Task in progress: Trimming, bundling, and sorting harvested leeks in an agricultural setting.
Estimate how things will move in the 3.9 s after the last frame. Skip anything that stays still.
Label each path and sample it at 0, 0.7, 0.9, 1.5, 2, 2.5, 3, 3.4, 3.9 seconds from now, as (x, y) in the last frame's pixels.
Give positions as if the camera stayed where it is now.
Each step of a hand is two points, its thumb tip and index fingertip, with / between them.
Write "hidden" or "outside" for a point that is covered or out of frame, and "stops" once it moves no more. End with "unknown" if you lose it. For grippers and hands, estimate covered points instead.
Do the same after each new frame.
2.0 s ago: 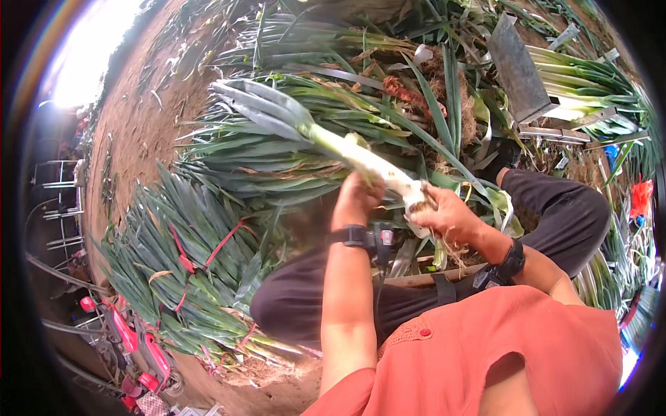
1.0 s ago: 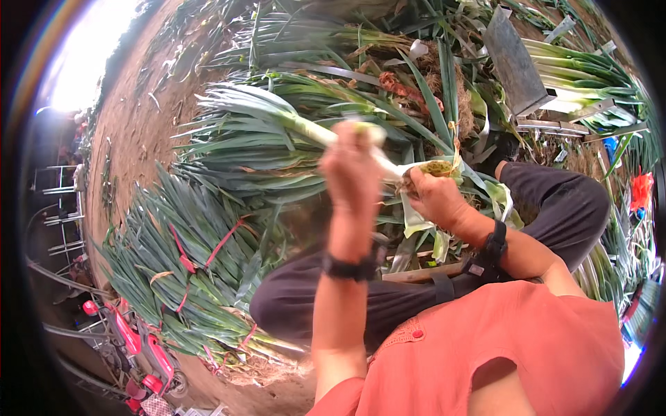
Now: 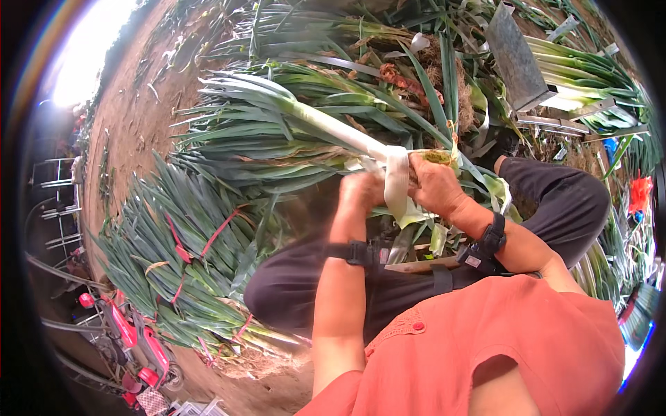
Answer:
leek with thick white stalk: (310, 116) (321, 125) (321, 126) (305, 123) (292, 126) (296, 129) (298, 129) (299, 105) (294, 98)
left hand: (381, 180)/(378, 178) (349, 130)/(355, 140) (344, 131)/(351, 141) (313, 118)/(327, 129) (289, 124)/(310, 127) (318, 150)/(335, 149) (394, 172)/(396, 173) (434, 218)/(430, 210) (297, 119)/(230, 79)
right hand: (404, 185)/(411, 167) (393, 178)/(397, 139) (381, 181)/(379, 162) (426, 199)/(422, 193) (417, 180)/(416, 147) (374, 183)/(378, 174) (386, 134)/(392, 146) (382, 112)/(389, 120) (319, 164)/(311, 155)

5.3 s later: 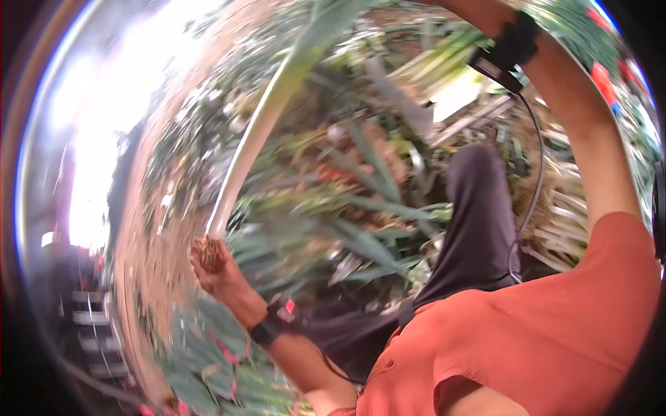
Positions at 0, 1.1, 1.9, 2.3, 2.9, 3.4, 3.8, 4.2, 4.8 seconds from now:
leek with thick white stalk: (281, 88) (469, 74) (478, 87) (477, 84) (482, 85) (477, 85) (467, 88) (467, 88) hidden
left hand: (195, 250)/(199, 234) (425, 88)/(418, 89) (433, 100)/(428, 102) (433, 99)/(429, 98) (432, 99)/(430, 97) (433, 99)/(432, 98) (410, 96)/(417, 108) (373, 242)/(371, 247) (331, 257)/(330, 251)
right hand: outside (504, 33)/(494, 29) (507, 53)/(494, 44) (496, 54)/(492, 39) (498, 53)/(501, 41) (494, 47)/(498, 46) (497, 47)/(499, 47) (494, 47)/(495, 46) (438, 3)/(435, 4)

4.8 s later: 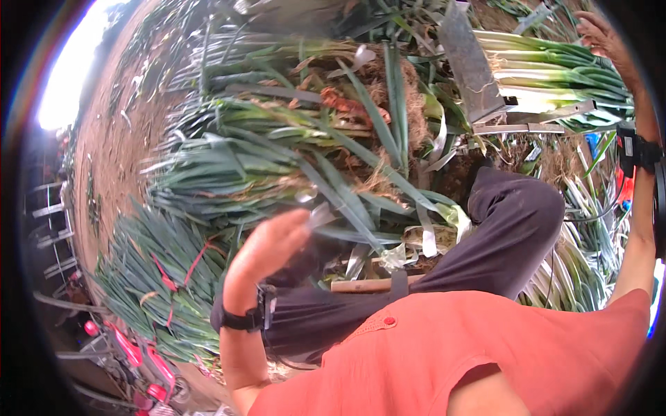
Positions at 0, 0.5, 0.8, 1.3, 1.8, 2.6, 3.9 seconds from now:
leek with dry brown outer leaf: hidden (201, 231) (243, 196) (210, 207) (139, 222) (230, 173) (222, 173)
left hand: (306, 231)/(306, 217) (165, 226)/(173, 211) (170, 240)/(179, 231) (203, 219)/(211, 214) (156, 197)/(174, 189) (285, 165)/(298, 160) (266, 153)/(266, 153)
right hand: (590, 21)/(578, 13) (274, 203)/(278, 198) (321, 181)/(319, 174) (304, 207)/(308, 201) (300, 243)/(298, 226) (330, 225)/(332, 201) (333, 215)/(333, 213)

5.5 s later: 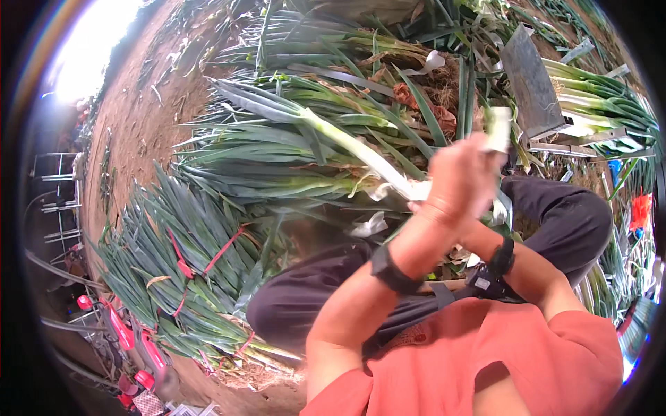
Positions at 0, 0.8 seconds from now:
leek with dry brown outer leaf: (333, 132) (324, 145)
left hand: (487, 156)/(479, 159) (341, 159)/(357, 159)
right hand: (411, 210)/(406, 191) (402, 201)/(396, 206)

